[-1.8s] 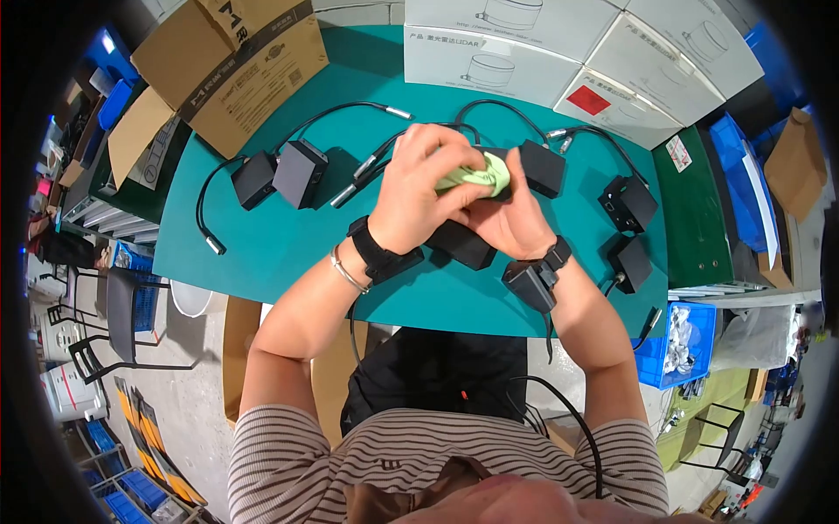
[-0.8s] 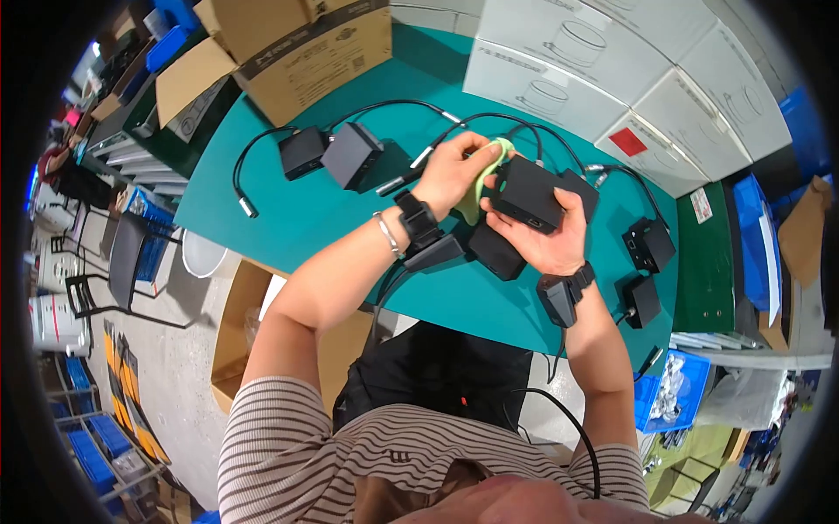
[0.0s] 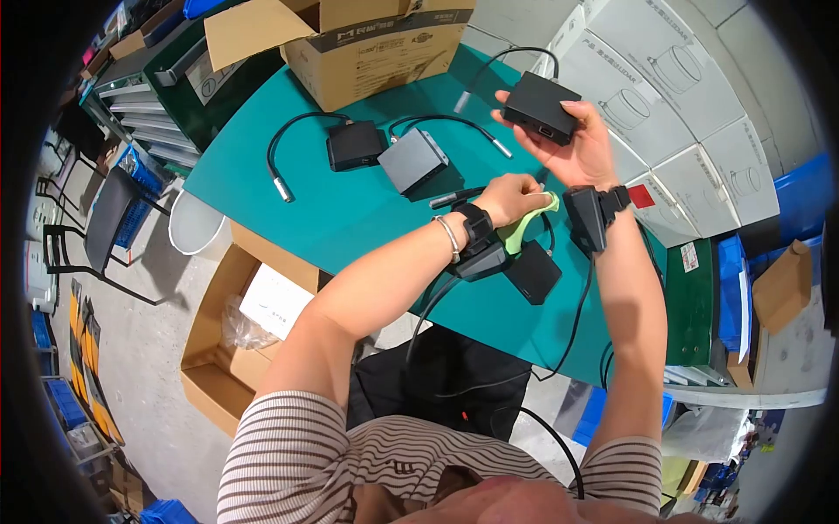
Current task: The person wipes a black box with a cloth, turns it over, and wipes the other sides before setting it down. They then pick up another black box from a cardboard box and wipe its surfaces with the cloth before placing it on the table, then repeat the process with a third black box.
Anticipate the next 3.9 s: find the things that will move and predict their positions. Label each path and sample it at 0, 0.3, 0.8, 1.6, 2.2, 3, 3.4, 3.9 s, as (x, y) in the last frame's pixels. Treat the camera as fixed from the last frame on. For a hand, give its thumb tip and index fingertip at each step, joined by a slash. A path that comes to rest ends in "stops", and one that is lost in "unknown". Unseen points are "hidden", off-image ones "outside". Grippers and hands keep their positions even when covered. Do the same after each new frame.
light green cloth: (528, 221) (520, 235) (521, 237) (526, 215) (528, 211) (556, 217) (557, 227) (582, 250)
black box with cable: (541, 107) (501, 126) (481, 140) stops
black box with cable: (532, 272) (532, 272) (532, 272) (532, 272) (551, 273) (583, 236) (578, 245) (576, 257)
left hand: (550, 198)/(533, 205) (543, 204)/(531, 200) (534, 203)/(532, 197) (545, 195)/(536, 199) (544, 189)/(541, 194) (572, 215)/(570, 197) (558, 229)/(566, 206) (578, 241)/(595, 233)
right hand: (567, 102)/(522, 88) (516, 114)/(486, 111) (492, 125)/(489, 133) (547, 261)/(575, 238) (537, 298)/(571, 265) (622, 221)/(587, 202) (609, 221)/(575, 199) (609, 222)/(571, 201)

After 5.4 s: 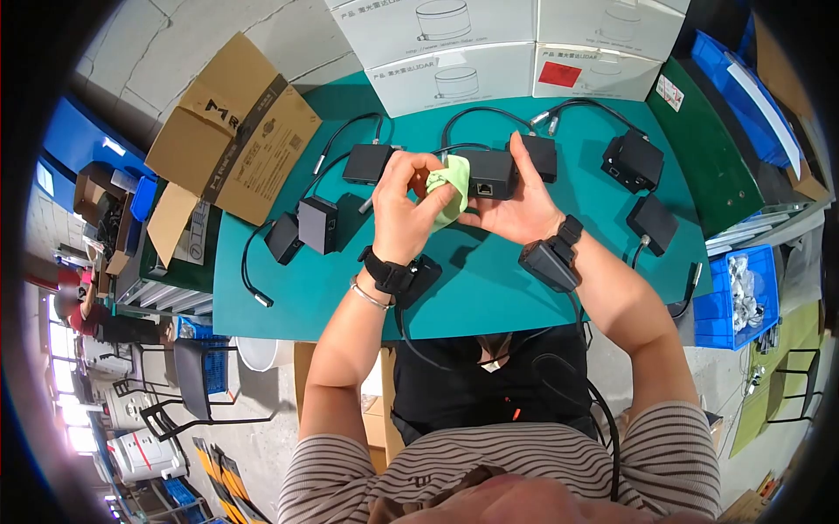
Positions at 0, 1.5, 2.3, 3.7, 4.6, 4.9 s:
light green cloth: (450, 187) (463, 208) (433, 177) (439, 185) (451, 213) (453, 208)
black box with cable: (482, 174) (473, 188) (482, 170) (500, 169) (495, 176) (492, 176)
left hand: (451, 191)/(440, 171) (466, 206)/(460, 180) (430, 166)/(432, 159) (433, 166)/(431, 156) (450, 188)/(466, 177) (446, 182)/(459, 178)
right hand: (522, 133)/(459, 155) (498, 146)/(437, 178) (523, 132)/(455, 165) (523, 136)/(459, 156) (515, 141)/(456, 153) (514, 142)/(467, 154)

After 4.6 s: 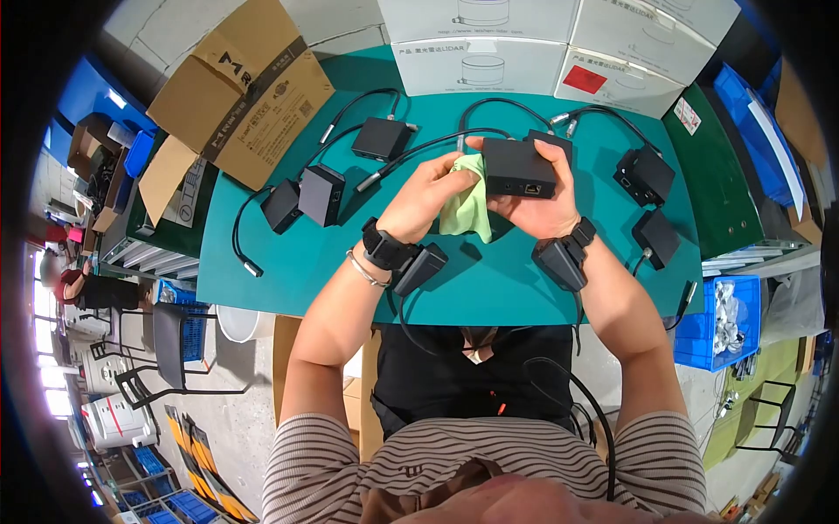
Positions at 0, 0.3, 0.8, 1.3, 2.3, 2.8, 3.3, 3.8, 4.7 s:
light green cloth: (467, 199) (468, 195) (469, 197) (470, 198) (463, 201) (462, 199) (460, 198) (454, 220) (459, 205)
black box with cable: (518, 168) (515, 168) (510, 165) (509, 163) (506, 168) (506, 164) (503, 165) (511, 169) (454, 172)
left hand: (471, 174)/(487, 165) (466, 167)/(478, 165) (465, 154)/(478, 151) (466, 157)/(478, 160) (462, 159)/(478, 159) (461, 155)/(474, 155) (462, 163)/(475, 166) (473, 192)/(482, 201) (462, 194)/(489, 180)
right hand: (544, 137)/(482, 139) (542, 138)/(493, 142) (538, 135)/(487, 147) (537, 131)/(480, 139) (533, 134)/(476, 142) (534, 133)/(481, 144) (527, 137)/(484, 141) (529, 139)/(487, 136) (446, 190)/(443, 164)

